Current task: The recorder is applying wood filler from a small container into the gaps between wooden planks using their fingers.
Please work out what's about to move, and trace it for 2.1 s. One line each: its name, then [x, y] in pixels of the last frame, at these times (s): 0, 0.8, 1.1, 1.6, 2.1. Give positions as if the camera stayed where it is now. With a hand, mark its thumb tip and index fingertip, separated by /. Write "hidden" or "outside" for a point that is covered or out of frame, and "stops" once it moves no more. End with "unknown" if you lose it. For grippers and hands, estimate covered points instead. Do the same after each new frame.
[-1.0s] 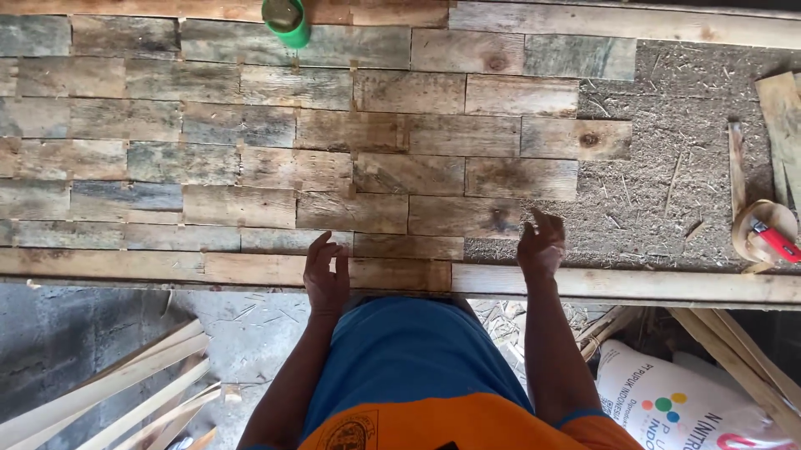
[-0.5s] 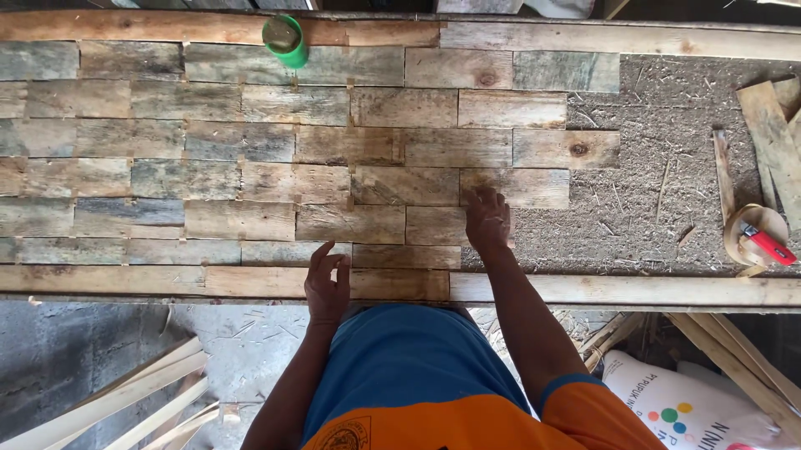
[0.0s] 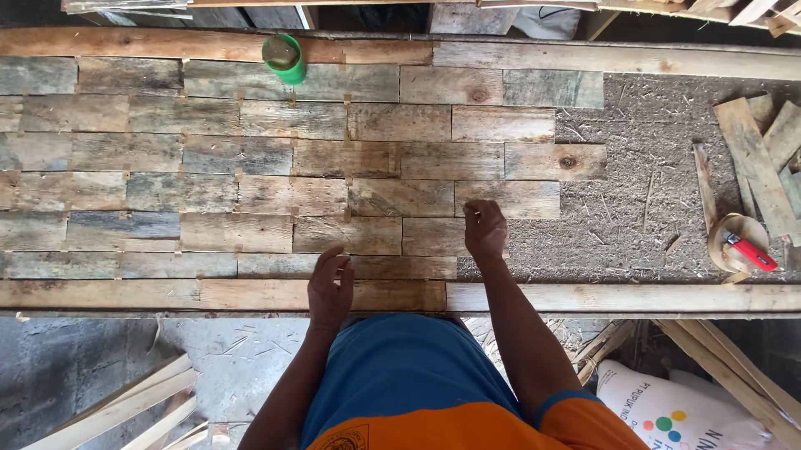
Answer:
small strip of brown paper tape: [472, 207] [367, 217] [340, 180] [300, 100] [303, 83]
left hand: [350, 263]/[348, 259] [358, 218]/[358, 213] [336, 182]/[335, 179] [292, 106]/[289, 103] [280, 96]/[263, 64]
right hand: [467, 209]/[468, 207] [368, 220]/[367, 216] [343, 183]/[344, 175] [305, 103]/[309, 99] [309, 82]/[315, 72]

